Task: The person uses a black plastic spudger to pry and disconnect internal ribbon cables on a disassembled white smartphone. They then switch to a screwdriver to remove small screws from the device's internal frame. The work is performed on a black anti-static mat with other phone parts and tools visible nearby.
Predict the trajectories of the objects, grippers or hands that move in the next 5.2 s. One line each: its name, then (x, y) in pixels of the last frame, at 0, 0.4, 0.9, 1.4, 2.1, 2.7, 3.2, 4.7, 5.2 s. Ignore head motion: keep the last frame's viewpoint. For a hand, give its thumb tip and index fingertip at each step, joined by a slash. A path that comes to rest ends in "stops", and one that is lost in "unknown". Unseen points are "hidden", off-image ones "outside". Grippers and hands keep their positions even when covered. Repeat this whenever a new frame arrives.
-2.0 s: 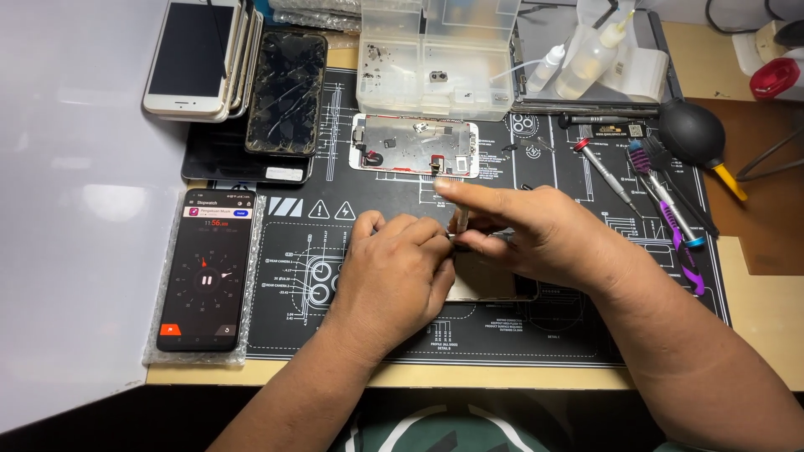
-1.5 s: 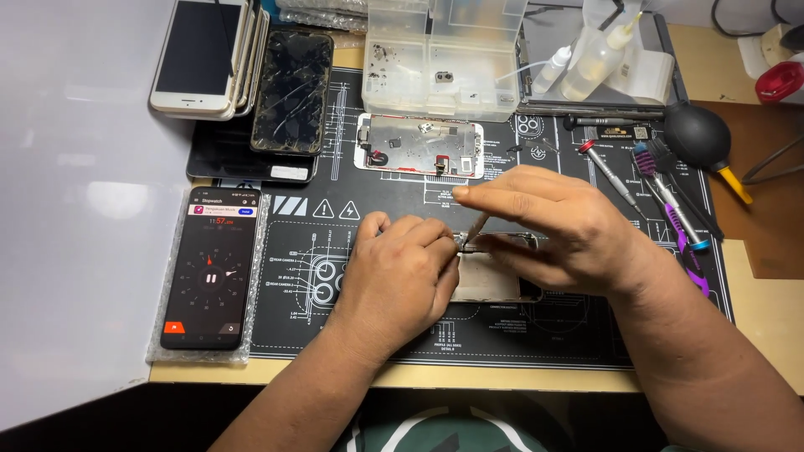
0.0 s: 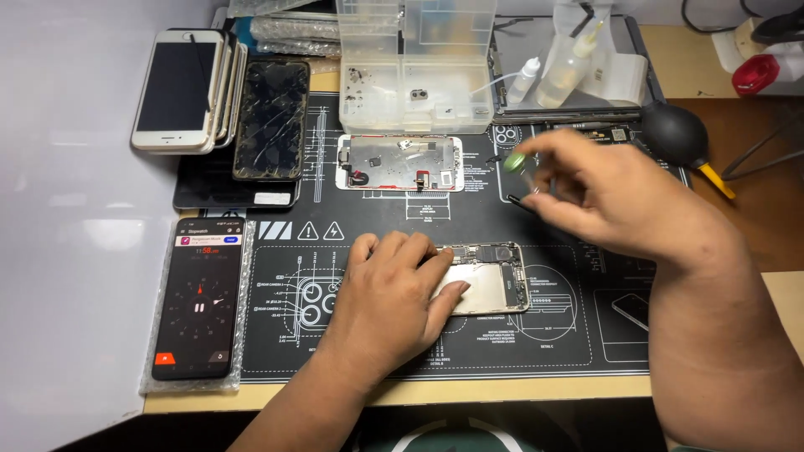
green-capped precision screwdriver: (524, 178) (507, 226) (534, 151) (508, 142) (488, 153) (509, 156) (472, 202) (465, 208) (466, 209)
left hand: (465, 284)/(452, 256) (461, 288)/(450, 250) (461, 286)/(449, 255) (460, 289)/(448, 255) (451, 287)/(430, 248) (437, 262)/(419, 229) (413, 246)/(405, 240) (403, 239)/(401, 248) (407, 244)/(401, 246)
right hand: (533, 207)/(521, 156) (521, 237)/(527, 233) (526, 164)/(532, 159) (479, 141)/(477, 136) (462, 163)/(459, 157) (473, 170)/(472, 161) (447, 218)/(444, 212) (433, 225)/(429, 219) (433, 225)/(432, 219)

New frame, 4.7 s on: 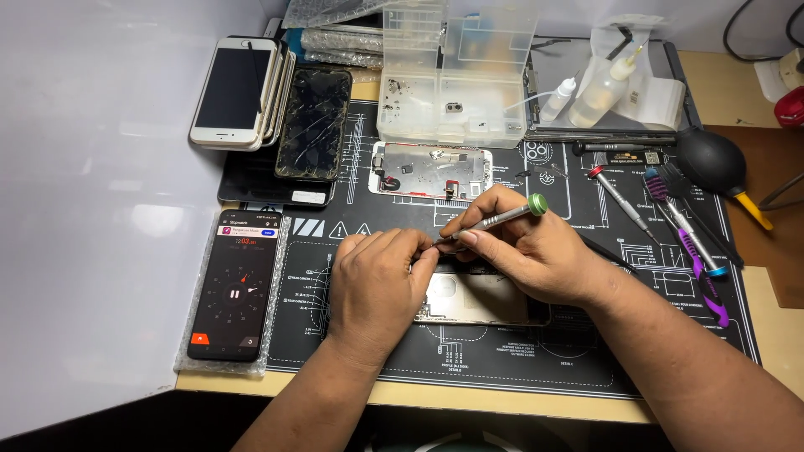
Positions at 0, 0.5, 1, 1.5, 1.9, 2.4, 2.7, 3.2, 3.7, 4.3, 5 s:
green-capped precision screwdriver: (495, 220) (496, 221) (493, 226) (493, 223) (557, 203) (544, 222) (543, 225) (539, 230) (584, 201) stops
left hand: (431, 246)/(427, 255) (434, 251)/(428, 252) (408, 253)/(409, 246) (431, 270)/(414, 253) (456, 281)/(460, 253) (462, 281)/(465, 265) (464, 279)/(465, 268) (464, 277)/(464, 268) (494, 281)/(491, 262) (484, 267)/(486, 281) (491, 272)/(501, 262)
right hand: (463, 234)/(459, 228) (463, 234)/(461, 228) (462, 241)/(464, 231) (462, 237)/(463, 230) (524, 229)/(523, 228) (523, 244)/(518, 242) (525, 248)/(521, 245) (518, 253)/(513, 257) (562, 223)/(565, 224) stops

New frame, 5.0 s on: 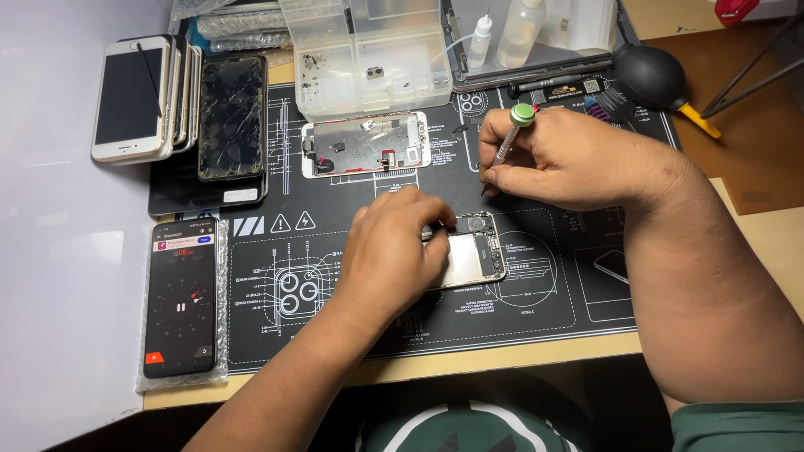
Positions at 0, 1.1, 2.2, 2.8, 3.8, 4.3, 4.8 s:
green-capped precision screwdriver: (505, 146) (495, 115) (535, 147) stops
left hand: (439, 236)/(449, 224) (450, 231)/(438, 231) (443, 228)/(429, 238) stops
right hand: (492, 173)/(494, 174) (476, 143)/(487, 152) (483, 252)/(475, 256) (466, 253)/(453, 238) (475, 246)/(460, 239) (472, 249)/(458, 239) (467, 255)/(450, 240)

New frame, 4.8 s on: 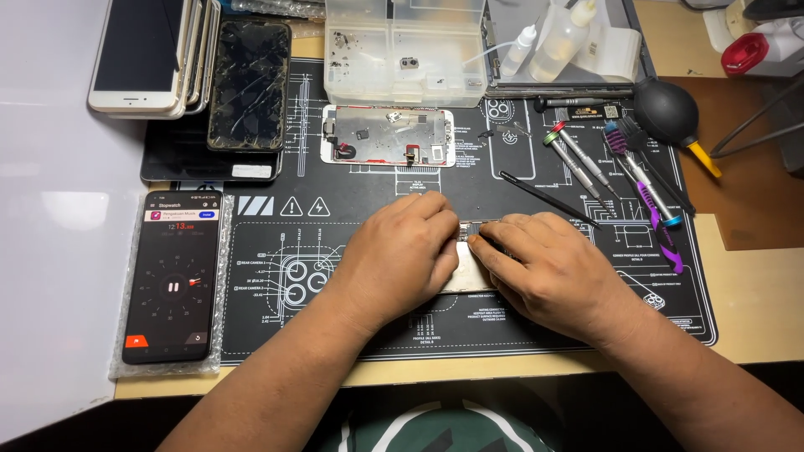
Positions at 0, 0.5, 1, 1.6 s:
left hand: (453, 234)/(446, 240) (451, 250)/(452, 249) (448, 259)/(451, 254) (441, 257)/(439, 253)
right hand: (484, 261)/(470, 244) (491, 261)/(472, 245) (490, 260)/(471, 246) (560, 199)/(543, 179)

